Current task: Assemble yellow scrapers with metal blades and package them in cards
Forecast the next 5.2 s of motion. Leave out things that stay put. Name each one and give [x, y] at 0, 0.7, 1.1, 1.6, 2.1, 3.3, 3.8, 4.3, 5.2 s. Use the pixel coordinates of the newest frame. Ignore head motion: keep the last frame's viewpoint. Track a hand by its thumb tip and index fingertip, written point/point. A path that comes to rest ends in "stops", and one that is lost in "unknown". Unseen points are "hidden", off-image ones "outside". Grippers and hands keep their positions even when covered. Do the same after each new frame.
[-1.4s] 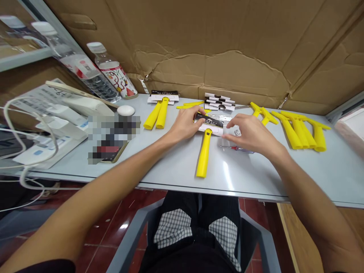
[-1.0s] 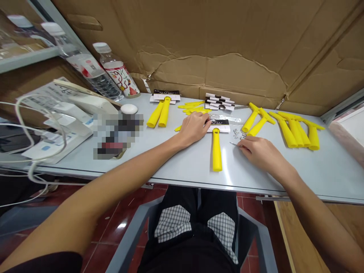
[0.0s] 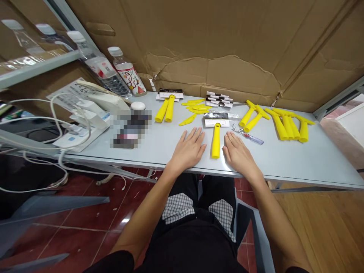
yellow scraper in a card sleeve: [216, 136] [216, 136] [216, 136] [216, 136] [217, 136] [175, 106] stops
yellow T-shaped scraper handle: [254, 121] [254, 121] [254, 121] [254, 121] [254, 121] [254, 121] [256, 120] [240, 125] [206, 135]
right hand: [224, 147]/[224, 136] [225, 147]/[224, 136] [224, 147]/[223, 136] [225, 147]/[224, 136] [215, 127]/[221, 123] [179, 92]/[183, 91] [259, 107]/[262, 111] unknown

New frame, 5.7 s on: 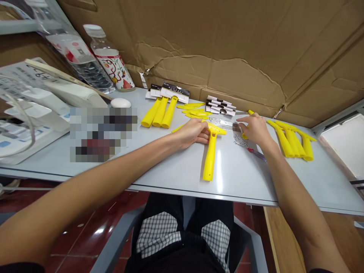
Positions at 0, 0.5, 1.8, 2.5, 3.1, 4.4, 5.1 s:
yellow T-shaped scraper handle: [210, 152] [211, 153] [212, 156] [213, 156] [214, 156] [215, 156] [222, 156]
metal scraper blade: [226, 124] [228, 124] [217, 121] [216, 123] [218, 122] stops
left hand: [209, 130]/[210, 129] [211, 131]/[213, 129] [212, 132]/[215, 129] [214, 129]/[217, 129] [213, 122]/[215, 128] [210, 124]/[212, 126] [211, 126]/[212, 128]
right hand: [241, 125]/[236, 122] [242, 123]/[238, 122] [226, 127]/[226, 128] [225, 130]/[225, 130] [224, 128]/[225, 128] [227, 126]/[226, 124] [226, 130]/[228, 126]

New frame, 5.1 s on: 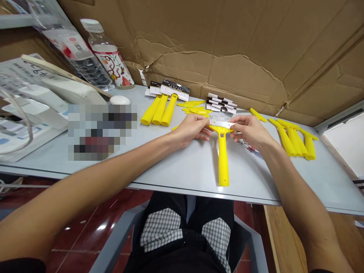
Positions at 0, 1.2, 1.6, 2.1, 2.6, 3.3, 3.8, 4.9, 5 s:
yellow clamp plate: hidden [199, 112] [214, 114] [222, 120] [221, 119] [222, 125] stops
left hand: [211, 124]/[213, 126] [191, 120]/[201, 110] [210, 112]/[209, 100] [210, 114]/[210, 116] [211, 121]/[207, 115] [213, 121]/[209, 121] [212, 125]/[207, 117] [213, 123]/[216, 126] [213, 122]/[216, 124]
right hand: [226, 129]/[229, 124] [230, 127]/[232, 122] [227, 128]/[229, 122] [228, 126]/[234, 120] [227, 125]/[233, 121] [232, 125]/[232, 121] [232, 121]/[230, 122] [228, 126]/[231, 121] [227, 126]/[231, 121]

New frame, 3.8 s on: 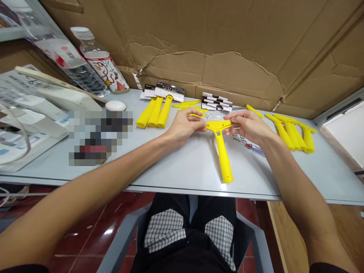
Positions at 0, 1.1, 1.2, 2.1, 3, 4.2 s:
yellow T-shaped scraper handle: [223, 152] [225, 152] [223, 152] [215, 155] stops
left hand: [208, 123]/[202, 116] [209, 122]/[212, 125] [208, 121]/[211, 123] [209, 123]/[212, 126] [209, 121]/[213, 121] [209, 125]/[213, 129]
right hand: [227, 119]/[225, 120] [223, 124]/[226, 119] [222, 124]/[227, 118] [217, 130]/[220, 125] [217, 127]/[222, 122] [247, 120]/[242, 120]

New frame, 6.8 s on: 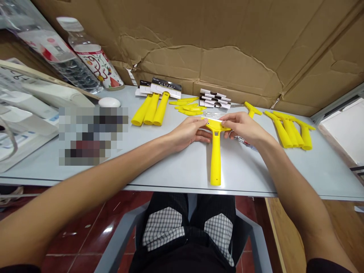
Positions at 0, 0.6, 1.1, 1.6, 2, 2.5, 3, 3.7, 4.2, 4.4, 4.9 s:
yellow T-shaped scraper handle: [216, 154] [207, 150] [198, 148] [192, 144] [190, 142] [189, 142] [189, 144] stops
metal scraper blade: [214, 118] [216, 116] [216, 115] [215, 114] [215, 114] [219, 112] [219, 114] stops
yellow clamp plate: [216, 125] [215, 121] [213, 120] [211, 121] [213, 119] stops
small metal screw: [209, 124] [209, 118] [209, 118] [209, 117] [209, 117] [213, 114] [211, 115] [208, 115] [207, 115] [208, 116] [210, 117]
small metal screw: hidden hidden hidden hidden hidden hidden hidden hidden [232, 129] [233, 122] [222, 127]
left hand: [210, 120]/[215, 126] [213, 125]/[205, 111] [214, 135]/[210, 115] [207, 134]/[211, 125] [206, 130]/[208, 118] [214, 132]/[208, 132] [211, 133]/[206, 131] [207, 133]/[203, 131] [207, 133]/[200, 131] [207, 133]/[201, 129] [210, 135]/[206, 135]
right hand: [217, 124]/[218, 124] [218, 125]/[220, 121] [218, 123]/[218, 115] [213, 123]/[214, 117] [223, 102]/[222, 112] [239, 128]/[233, 130] [236, 128]/[234, 131] [238, 126]/[236, 130] [239, 129]/[236, 133] [236, 122]/[235, 126] [223, 129]/[225, 132]

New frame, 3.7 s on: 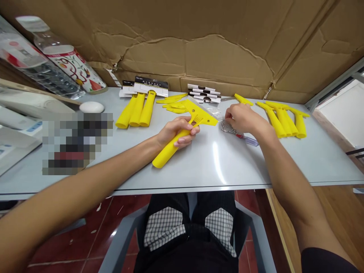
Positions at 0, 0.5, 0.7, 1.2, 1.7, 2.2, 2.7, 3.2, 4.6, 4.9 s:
metal scraper blade: [204, 109] [203, 108] [204, 108] [202, 108] [203, 109] [202, 109] [203, 110] [198, 108] stops
small metal screw: hidden [225, 123] [224, 115] [210, 122] [210, 124] [209, 123] [207, 123] [205, 118] stops
small clear-handled screwdriver: [247, 139] [247, 139] [247, 139] [247, 139] [247, 139] [247, 139] [247, 139] [247, 139] [226, 113] hidden
left hand: [194, 129]/[191, 128] [193, 129]/[187, 128] [194, 130]/[188, 126] [197, 131]/[193, 132] [198, 132]/[193, 131] [198, 133]/[195, 130] [205, 133]/[195, 131] [197, 127]/[192, 127] stops
right hand: [230, 119]/[228, 124] [232, 123]/[229, 127] [227, 116]/[226, 120] [211, 123]/[214, 127] [212, 124]/[215, 127] [210, 124]/[213, 120] [207, 126]/[213, 114] [231, 124]/[232, 121] [226, 114]/[220, 116] unknown

